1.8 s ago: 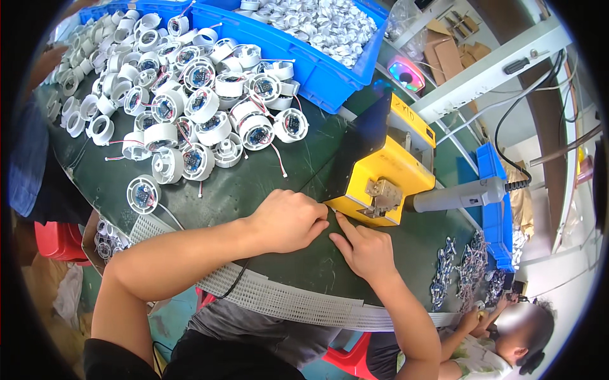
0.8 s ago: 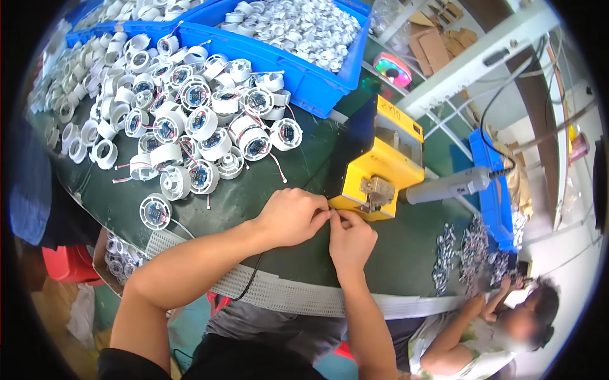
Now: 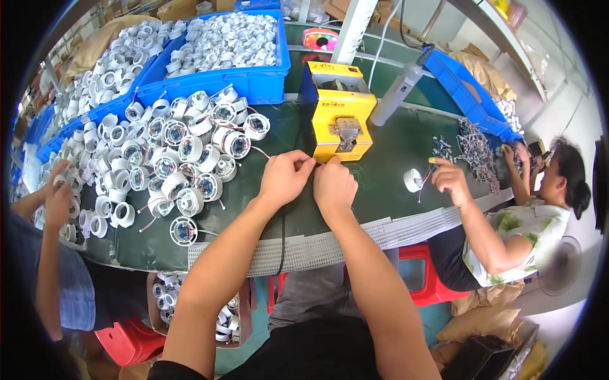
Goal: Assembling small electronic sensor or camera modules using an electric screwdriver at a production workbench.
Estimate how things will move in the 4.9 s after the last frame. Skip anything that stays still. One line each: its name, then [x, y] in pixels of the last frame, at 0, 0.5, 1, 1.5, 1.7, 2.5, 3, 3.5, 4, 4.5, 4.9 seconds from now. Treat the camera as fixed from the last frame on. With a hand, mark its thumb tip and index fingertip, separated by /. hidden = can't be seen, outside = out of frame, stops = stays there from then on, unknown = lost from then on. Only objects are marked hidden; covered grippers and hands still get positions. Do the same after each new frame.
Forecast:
gray electric screwdriver: [397, 94] [397, 94] [397, 94] [397, 94] [397, 94] [397, 94] [397, 94] [397, 94] [397, 94] [413, 90] [396, 86]
white round module with wired circuit board: [413, 180] [413, 180] [413, 180] [415, 177] [380, 183] [346, 184] [342, 190] [349, 185] [356, 189] [329, 193] [327, 193]
left hand: [311, 162]/[308, 163] [306, 158]/[301, 160] [302, 158]/[299, 159] [384, 185]/[380, 182] [373, 169]/[376, 171] [342, 170]/[355, 170] [337, 168]/[352, 176] [345, 174]/[356, 168] [350, 179]/[359, 164] [331, 190]/[334, 183] [327, 189]/[331, 183]
right hand: [328, 165]/[334, 170] [324, 167]/[328, 172] [329, 196]/[335, 202] [405, 188]/[418, 177] [370, 201]/[383, 181] [359, 194]/[361, 198] [358, 197]/[366, 184] [361, 193]/[355, 182] [352, 195]/[362, 175] [387, 99]/[405, 85] [371, 92]/[380, 79]

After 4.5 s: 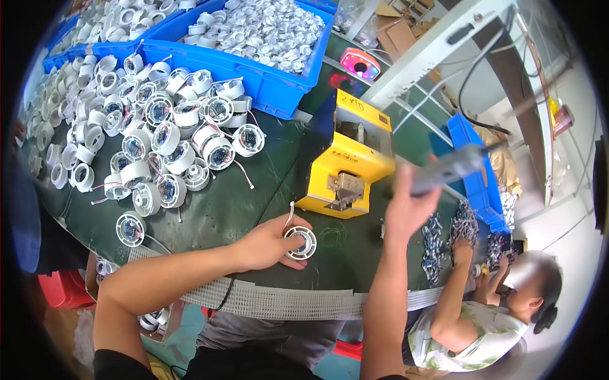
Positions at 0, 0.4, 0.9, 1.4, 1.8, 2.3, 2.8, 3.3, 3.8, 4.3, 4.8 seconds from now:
gray electric screwdriver: [441, 172] [430, 169] [406, 226] [393, 224] [370, 202] [423, 195] stops
white round module with wired circuit board: [300, 242] [298, 240] [299, 238] [300, 238] [274, 206] [204, 127] stops
white round module with wired circuit board: [392, 236] [392, 236] [392, 236] [392, 236] [392, 236] [339, 269] [313, 261] [303, 262] [311, 261] [317, 264] [318, 263]
left hand: [303, 241]/[309, 231] [299, 236]/[306, 228] [300, 232]/[305, 225] [300, 231]/[306, 224] [270, 205]/[282, 192] [321, 274]/[331, 246] [308, 261]/[325, 242] [304, 234]/[317, 251] [310, 245]/[326, 244] [311, 258]/[329, 245] [315, 262]/[332, 236]
right hand: [406, 167]/[432, 157] [395, 158]/[411, 144] [361, 216]/[384, 191] [341, 215]/[368, 191] [327, 238]/[363, 190] [323, 283]/[356, 251] [337, 268]/[334, 251] [319, 277]/[326, 279] [336, 271]/[348, 263] [325, 272]/[328, 264] [312, 268]/[332, 245]

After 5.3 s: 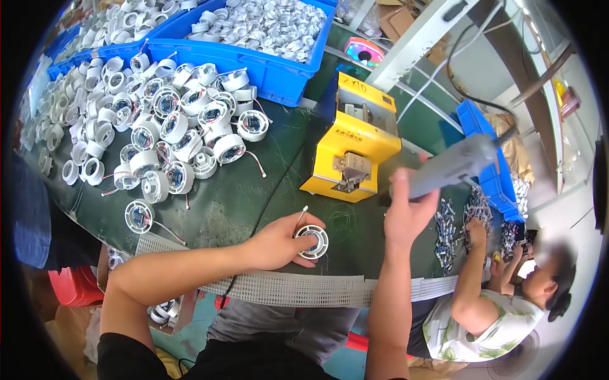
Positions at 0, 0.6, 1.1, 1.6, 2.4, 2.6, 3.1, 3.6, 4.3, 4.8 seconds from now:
gray electric screwdriver: [445, 168] [435, 173] [407, 208] [380, 201] [426, 170] stops
white round module with wired circuit board: [310, 242] [310, 232] [307, 231] [299, 227] hidden hidden hidden hidden hidden hidden
white round module with wired circuit board: [410, 227] [410, 227] [410, 227] [410, 227] [363, 254] [326, 257] [317, 254] [308, 247] [319, 245] [322, 243]
left hand: [317, 239]/[323, 230] [313, 227]/[318, 219] [313, 226]/[319, 221] [306, 221]/[313, 216] [335, 258]/[338, 243] [335, 265]/[347, 241] [330, 237]/[334, 244] [318, 211]/[327, 240] [325, 227]/[342, 229] [325, 228]/[344, 226]
right hand: [401, 169]/[425, 156] [381, 165]/[413, 144] [347, 203]/[379, 175] [314, 221]/[342, 180] [348, 251]/[370, 240] [314, 270]/[342, 247] [362, 254]/[364, 243] [318, 263]/[326, 265] [329, 255]/[345, 233] [327, 251]/[338, 239]

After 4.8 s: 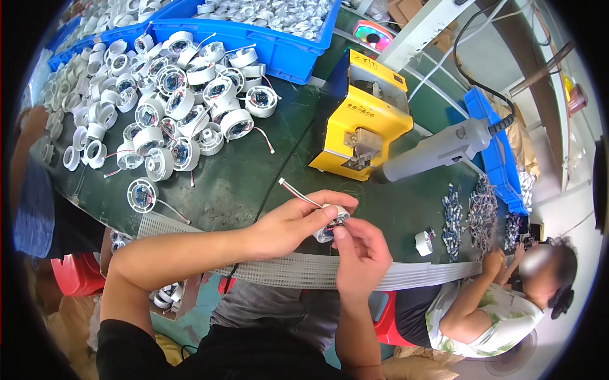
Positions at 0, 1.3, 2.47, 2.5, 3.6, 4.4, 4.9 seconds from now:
gray electric screwdriver: [436, 151] [452, 151] [432, 176] [432, 177] [419, 188] [446, 133] [446, 133]
white round module with wired circuit board: [330, 223] [313, 211] [319, 218] [319, 218] [314, 213] hidden hidden
white round module with wired circuit board: [424, 243] [424, 243] [424, 243] [424, 243] [424, 243] [424, 244] [323, 245]
left hand: [334, 207]/[352, 206] [315, 206]/[320, 205] [333, 212]/[340, 213] [332, 213]/[340, 213] [317, 207]/[329, 201] [221, 80]/[187, 35] [328, 216]/[349, 227]
right hand: [335, 231]/[346, 220] [414, 127]/[432, 119] [410, 157]/[417, 143] [407, 157]/[415, 143] [375, 178]/[390, 157] [413, 251]/[430, 241] [333, 263]/[352, 233]

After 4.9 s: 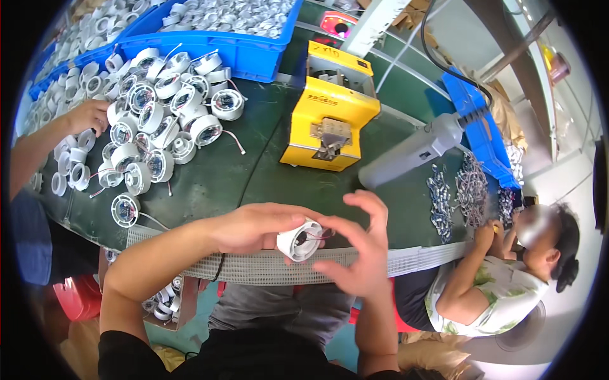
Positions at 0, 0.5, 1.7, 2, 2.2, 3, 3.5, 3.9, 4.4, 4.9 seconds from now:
gray electric screwdriver: [412, 152] [412, 152] [412, 152] [412, 152] [412, 152] [440, 107] [416, 111] [388, 162] [367, 157] [421, 133]
white round module with wired circuit board: [300, 239] [295, 221] [294, 201] [296, 203] [293, 205] [286, 200] [286, 198] [289, 198] [289, 198] [202, 111]
white round module with wired circuit board: hidden hidden [391, 208] [391, 208] [391, 208] [391, 208] [391, 208] [391, 208] [391, 208] [363, 216]
left hand: [301, 210]/[326, 219] [297, 192]/[316, 208] [288, 183]/[307, 171] [287, 196]/[313, 173] [284, 200]/[313, 175] [289, 197]/[291, 187] [287, 195]/[293, 183] [289, 192]/[298, 184] [289, 191]/[297, 185] [213, 126]/[211, 102]
right hand: [312, 257]/[327, 224] [314, 229]/[316, 236] [328, 210]/[331, 194] [313, 211]/[318, 197] [304, 219]/[311, 201] [416, 116]/[442, 108] [370, 107]/[395, 90] [337, 158]/[371, 130] [314, 160]/[347, 133] [343, 201]/[371, 158]

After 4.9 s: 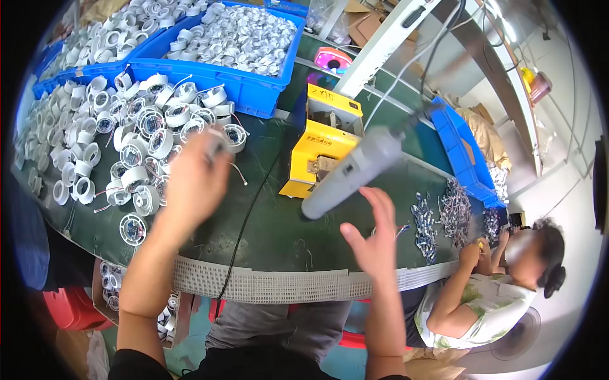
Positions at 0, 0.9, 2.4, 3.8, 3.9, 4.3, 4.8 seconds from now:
gray electric screwdriver: [353, 173] [353, 173] [353, 173] [353, 173] [404, 142] [411, 140] [390, 194]
white round module with wired circuit board: [355, 241] [309, 253] [297, 229] [291, 239] [292, 238] [287, 235] [291, 231]
left hand: [222, 156]/[220, 133] [303, 267]/[334, 246] [296, 213]/[314, 211] [296, 238]/[301, 222] [295, 237]/[301, 224] [289, 232]/[295, 224] [291, 227]/[297, 220]
right hand: [337, 228]/[363, 189] [328, 249]/[325, 229] [321, 249]/[330, 236] [372, 179]/[412, 165] [370, 153]/[389, 140] [370, 134]/[393, 120] [342, 192]/[374, 166]

